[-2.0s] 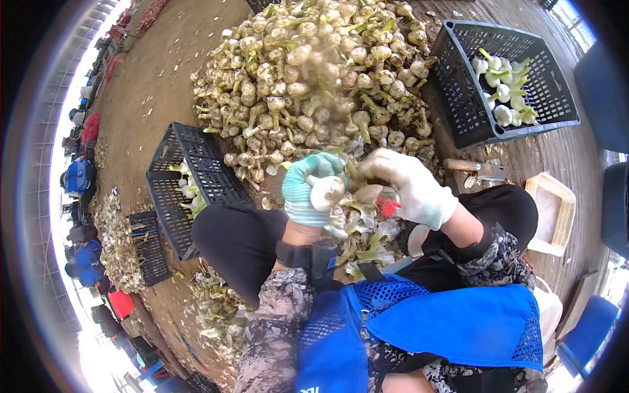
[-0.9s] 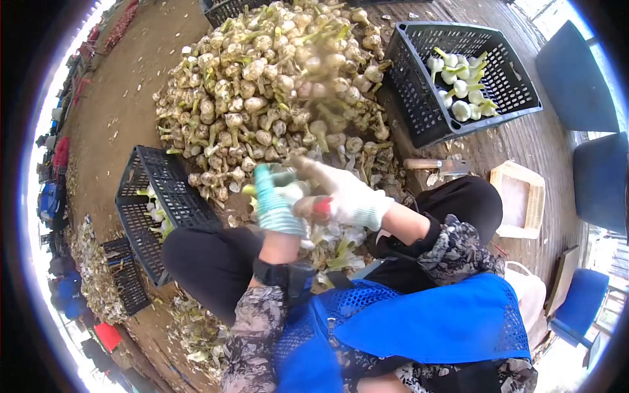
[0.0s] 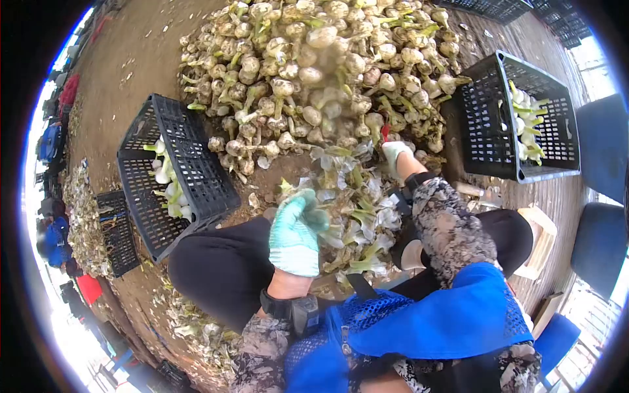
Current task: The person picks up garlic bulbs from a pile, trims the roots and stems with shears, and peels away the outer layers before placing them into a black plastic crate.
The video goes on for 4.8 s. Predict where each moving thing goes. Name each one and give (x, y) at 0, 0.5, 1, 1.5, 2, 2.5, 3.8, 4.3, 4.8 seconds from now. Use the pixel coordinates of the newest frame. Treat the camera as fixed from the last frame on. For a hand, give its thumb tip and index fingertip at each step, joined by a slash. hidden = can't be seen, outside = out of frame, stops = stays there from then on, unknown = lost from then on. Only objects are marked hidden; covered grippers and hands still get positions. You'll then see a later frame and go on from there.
small red-handled cutter: (384, 134) (404, 184) (425, 221) (450, 203) (437, 215) (473, 199) (463, 238) (522, 171) (448, 231)
garlic bulb with stem: hidden (344, 183) (378, 224) (407, 246) (392, 220) (410, 237) (353, 213) (353, 224) (322, 216)
left hand: (297, 199)/(306, 193) (309, 187)/(340, 186) (403, 250)/(370, 199) (428, 265)/(391, 209) (405, 224)/(393, 195) (407, 242)/(405, 207) (345, 193)/(349, 180) (318, 184)/(329, 194) (290, 178)/(301, 189)
right hand: (385, 163)/(386, 156) (394, 183)/(391, 173) (402, 209)/(400, 204) (429, 225)/(421, 215) (419, 214)/(414, 199) (447, 218)/(433, 202) (441, 243)/(432, 221) (484, 191)/(482, 166) (454, 236)/(440, 198)

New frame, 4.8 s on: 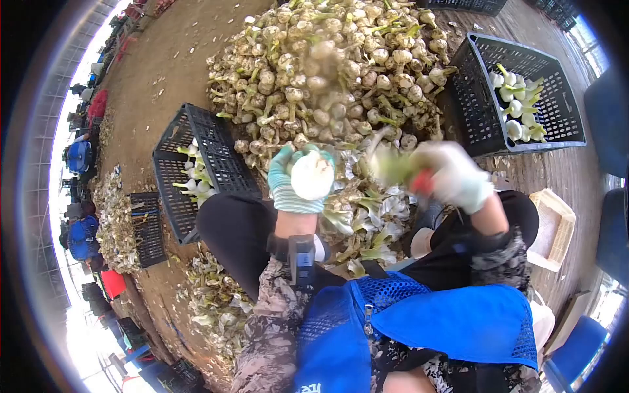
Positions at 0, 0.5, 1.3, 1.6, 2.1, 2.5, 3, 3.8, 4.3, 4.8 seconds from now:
small red-handled cutter: (422, 183) (379, 234) (404, 135) (380, 130) (362, 145) (422, 169) (394, 169) (399, 174) (387, 182) (445, 147)
garlic bulb with stem: (313, 177) (331, 177) (184, 169) hidden hidden hidden hidden hidden hidden hidden
garlic bulb with stem: hidden hidden hidden hidden (339, 143) (352, 184) (361, 187) (358, 181) (358, 181) (369, 178)
left hand: (287, 147)/(295, 154) (305, 153)/(319, 151) (152, 160)/(150, 147) (282, 177)/(294, 170) (305, 162)/(317, 156) (333, 166)/(351, 162) (339, 177)/(358, 168) (362, 185)/(344, 165) (341, 163)/(361, 160) (352, 181)/(364, 157)
right hand: (427, 185)/(412, 155) (364, 223)/(352, 210) (410, 145)/(415, 142) (388, 133)/(401, 128) (344, 142)/(344, 125) (400, 157)/(410, 121) (373, 175)/(369, 173) (379, 181)/(374, 167) (371, 184)/(373, 167) (439, 162)/(416, 162)

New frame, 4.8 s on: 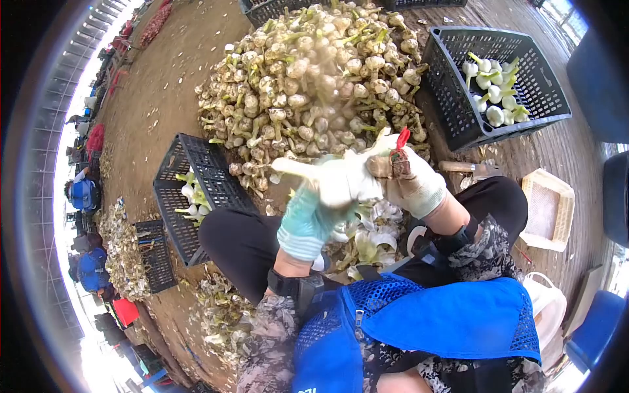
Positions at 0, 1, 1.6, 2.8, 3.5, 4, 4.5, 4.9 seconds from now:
small red-handled cutter: (401, 142) (354, 208) (353, 189) (362, 161) (379, 156) (355, 181) (372, 177) (367, 170)
garlic bulb with stem: (332, 183) (333, 193) (319, 196) (335, 173) (482, 66) stops
left hand: (316, 187)/(333, 165) (350, 209)/(327, 170) (312, 180)/(313, 162) (315, 166)/(312, 157) (291, 185)/(302, 177) (304, 174)/(320, 166) (344, 192)/(317, 162) (345, 192)/(318, 163)
right hand: (396, 158)/(377, 162) (358, 183)/(356, 178) (347, 180)/(349, 172) (349, 163)/(344, 144) (389, 152)/(384, 142) (335, 178)/(337, 164) (344, 167)/(347, 169) (352, 176)/(350, 170)

